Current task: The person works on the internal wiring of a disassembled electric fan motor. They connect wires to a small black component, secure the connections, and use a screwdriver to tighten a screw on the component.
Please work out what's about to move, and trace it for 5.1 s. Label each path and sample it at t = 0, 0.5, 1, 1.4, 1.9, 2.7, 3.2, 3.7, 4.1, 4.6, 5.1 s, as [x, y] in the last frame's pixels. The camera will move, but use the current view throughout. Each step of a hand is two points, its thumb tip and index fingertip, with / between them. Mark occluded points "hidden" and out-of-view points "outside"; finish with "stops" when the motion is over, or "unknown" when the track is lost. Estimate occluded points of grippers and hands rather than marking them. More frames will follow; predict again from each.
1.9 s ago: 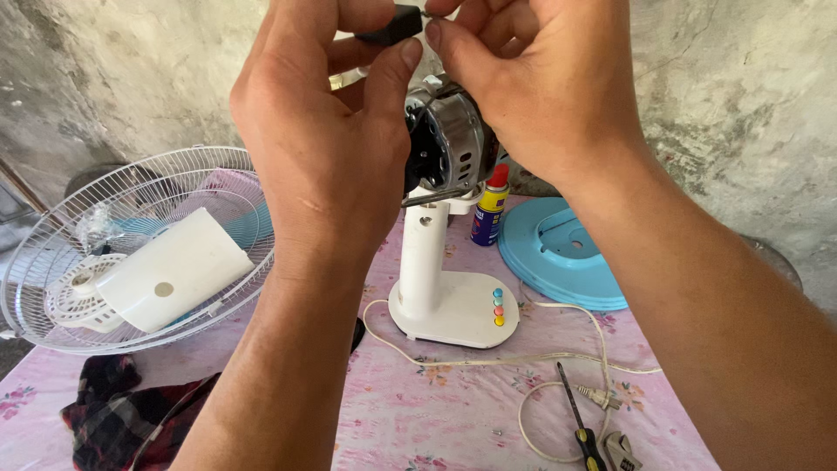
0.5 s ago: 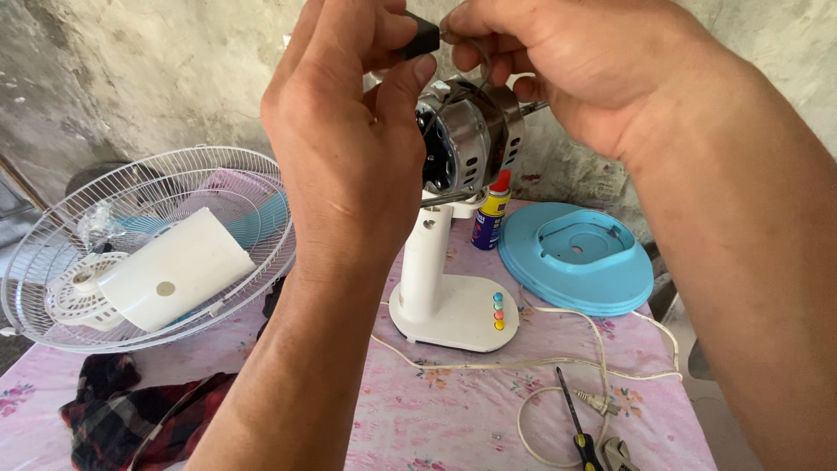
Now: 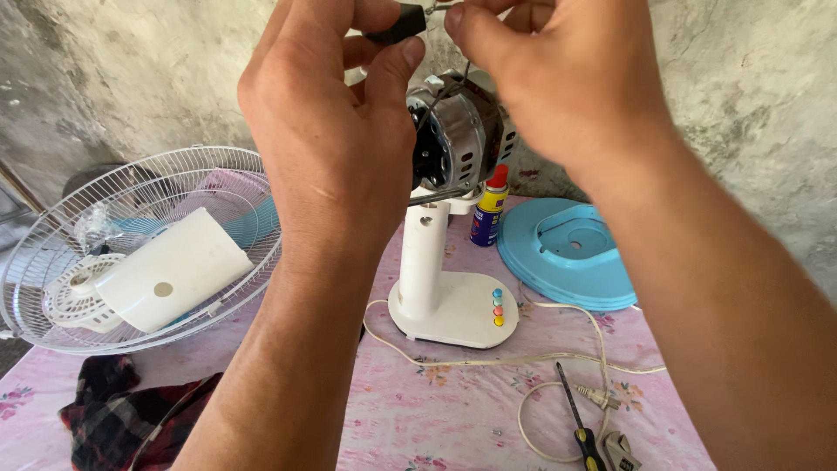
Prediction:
small black capacitor: [403, 24] [408, 25] [411, 31] [438, 39] [425, 41] [401, 31] [355, 21] [356, 18] [351, 15] [348, 17] [359, 11]
thin gray motor wire: [466, 69] [463, 23] [464, 71] [461, 43] [474, 84] [431, 34] [442, 87] [443, 92] [445, 90] [463, 84] [447, 97]
left hand: [405, 39]/[385, 18] [405, 40]/[389, 11] [402, 53]/[399, 33] [408, 75]/[411, 60] [410, 69]/[404, 48] [398, 54]/[378, 40] [359, 51]/[334, 5] [359, 47]/[345, 9] [354, 47]/[334, 5] [351, 41]/[334, 6] [362, 39]/outside
right hand: [453, 11]/[474, 30] [423, 63]/[448, 50] [452, 19]/[461, 34] [462, 20]/[485, 42] [450, 27]/[461, 37] [443, 43]/[451, 57] [427, 46]/[427, 49] [425, 16]/[418, 19] outside/[436, 33] outside/[474, 31] outside/[488, 0]

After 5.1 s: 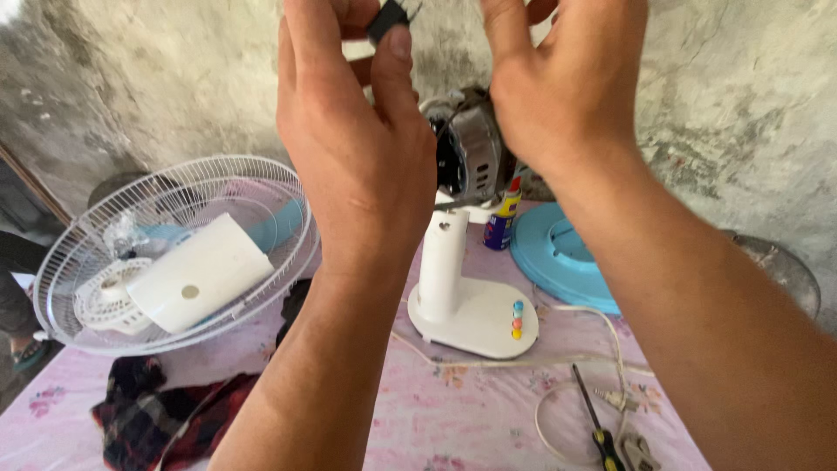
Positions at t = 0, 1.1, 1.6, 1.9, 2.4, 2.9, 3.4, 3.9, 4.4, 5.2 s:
small black capacitor: [388, 21] [391, 55] [391, 105] [381, 118] [400, 153] [369, 148] [360, 152] [351, 156] [345, 157] [333, 161]
thin gray motor wire: [468, 102] [479, 44] [485, 106] [463, 96] [450, 133] [419, 116] [426, 108] [433, 99] [399, 126] [397, 118]
metal fan motor: [468, 148] [468, 148] [468, 148] [472, 144] [466, 154] [455, 161] [448, 161] [447, 152] [417, 180] [388, 191]
left hand: [389, 47]/[362, 0] [407, 77]/[390, 28] [418, 126]/[375, 73] [398, 146]/[365, 87] [402, 171]/[374, 115] [383, 178]/[372, 122] [422, 116]/[423, 121] [375, 111]/[388, 124] [386, 125]/[404, 144] [387, 124]/[366, 121]
right hand: outside/[510, 7] [492, 94]/[492, 43] [489, 97]/[476, 85] [477, 60]/[461, 62] [465, 126]/[453, 109] [434, 113]/[430, 105] [447, 116]/[447, 102] [496, 111]/[484, 70] [408, 128]/[418, 124] [415, 110]/[422, 112]

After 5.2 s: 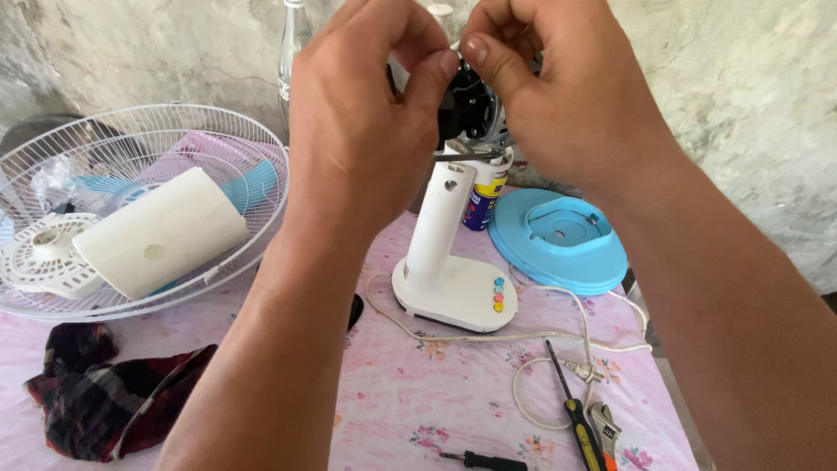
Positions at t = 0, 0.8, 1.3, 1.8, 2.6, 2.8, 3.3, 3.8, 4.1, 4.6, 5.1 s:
small black capacitor: [392, 82] [343, 82] [362, 81] [380, 80] [367, 89] [364, 90] [387, 77] [410, 67] [414, 63] [412, 65] [419, 67]
thin gray motor wire: [456, 48] [448, 46] [449, 59] [463, 53] [442, 50] [430, 67] [442, 33] [509, 24] [516, 9] [465, 37] [451, 38]
metal fan motor: [471, 106] [471, 106] [471, 106] [471, 106] [471, 106] [471, 106] [471, 106] [482, 87] [482, 79] [482, 88] [472, 97]
left hand: [454, 50]/[435, 43] [414, 39]/[415, 51] [395, 43]/[404, 96] [463, 61]/[454, 53] [416, 63]/[408, 54] [396, 113]/[395, 65] [389, 54]/[405, 37] [414, 64]/[413, 41] [425, 60]/[420, 34] [412, 64]/[405, 46] [396, 63]/[417, 43]
right hand: [469, 46]/[474, 50] [468, 42]/[471, 52] [452, 45]/[463, 47] [463, 45]/[464, 57] [455, 35]/[458, 44] [439, 48]/[437, 41] [446, 27]/[447, 34] outside outside [477, 10]/[473, 9] [466, 33]/[453, 33]

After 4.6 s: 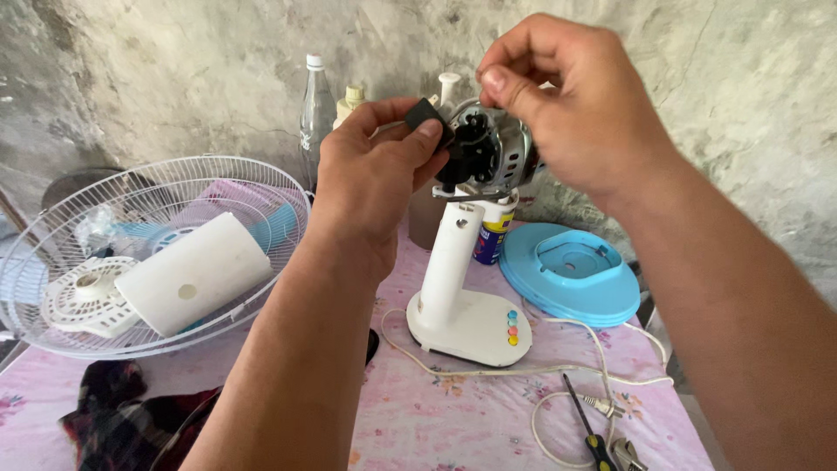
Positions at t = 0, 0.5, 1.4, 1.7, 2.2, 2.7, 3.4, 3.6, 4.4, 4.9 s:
small black capacitor: [429, 123] [435, 124] [409, 141] [436, 141] [430, 111] [402, 131] [446, 123] stops
thin gray motor wire: [476, 101] [464, 101] [456, 100] [464, 110] [473, 104] [469, 101] [463, 98] [461, 96] stops
left hand: [429, 123]/[422, 106] [415, 123]/[433, 103] [394, 97]/[435, 115] [442, 88]/[453, 134] [465, 96]/[446, 106] [389, 92]/[423, 107] [417, 112]/[445, 105] [414, 111]/[441, 109] [414, 112]/[442, 106] [417, 112]/[447, 100]
right hand: [486, 79]/[483, 78] [477, 97]/[465, 97] [465, 104]/[467, 102] [479, 109]/[481, 109] [481, 105]/[471, 118] [468, 106]/[468, 111] [469, 103]/[461, 102] [470, 103]/[462, 105] [461, 99]/[455, 102] [462, 101]/[455, 100]

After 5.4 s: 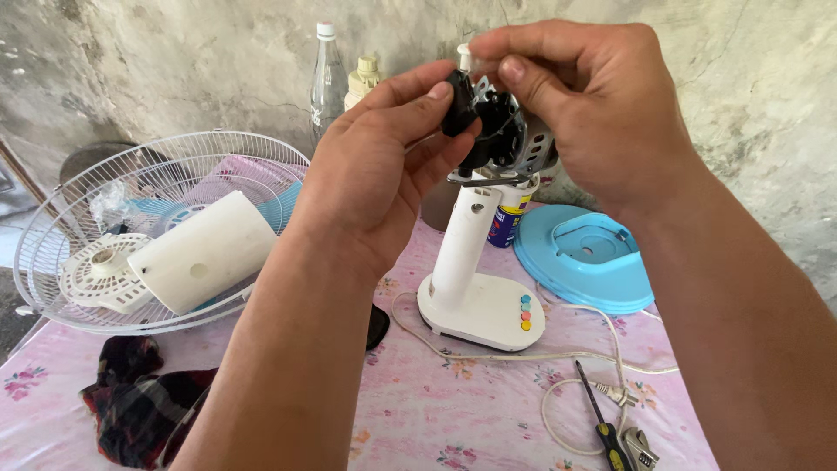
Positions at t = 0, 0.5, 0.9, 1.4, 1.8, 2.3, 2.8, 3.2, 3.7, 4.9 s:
small black capacitor: [459, 103] [465, 108] [463, 111] [464, 113] [470, 117] [480, 116] [487, 110] [476, 117] [471, 102] [479, 102]
thin gray motor wire: [481, 71] [487, 75] [487, 76] [490, 79] [494, 81] [501, 79] [505, 81] [508, 94] [510, 72] [505, 74]
left hand: [437, 89]/[452, 69] [448, 88]/[460, 68] [453, 86]/[466, 67] [460, 74]/[473, 64] [471, 76]/[488, 62] [476, 70]/[484, 61] [492, 60]/[507, 46] [483, 71]/[493, 81] [472, 61]/[489, 72] [487, 59]/[487, 53]
right hand: [503, 66]/[483, 53] [501, 68]/[493, 69] [501, 70]/[493, 70] [506, 68]/[496, 71] [510, 68]/[501, 72] [514, 65]/[509, 70] [515, 76]/[510, 73] [514, 76]/[510, 75] [516, 80]/[505, 53] [521, 76]/[515, 67]

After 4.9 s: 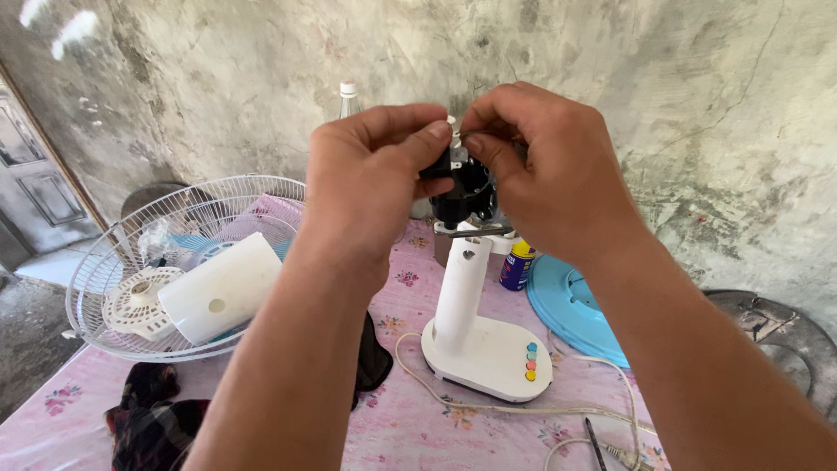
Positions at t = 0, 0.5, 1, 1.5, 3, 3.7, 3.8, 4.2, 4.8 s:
small black capacitor: [438, 160] [441, 162] [427, 127] [434, 155] [426, 156] [444, 140] [443, 134] [441, 140] [448, 150]
thin gray motor wire: [460, 136] [462, 135] [459, 133] [486, 133] [452, 143] [467, 139] [468, 136] [468, 121] [474, 144]
metal fan motor: [471, 192] [471, 192] [471, 192] [471, 192] [471, 192] [499, 190] [500, 191] [485, 200] [473, 195]
left hand: [439, 124]/[446, 117] [443, 121]/[443, 114] [443, 114]/[439, 99] [440, 119]/[450, 126] [427, 128]/[437, 145] [455, 146]/[429, 100] [452, 145]/[430, 96] [445, 127]/[413, 98] [451, 155]/[418, 132]

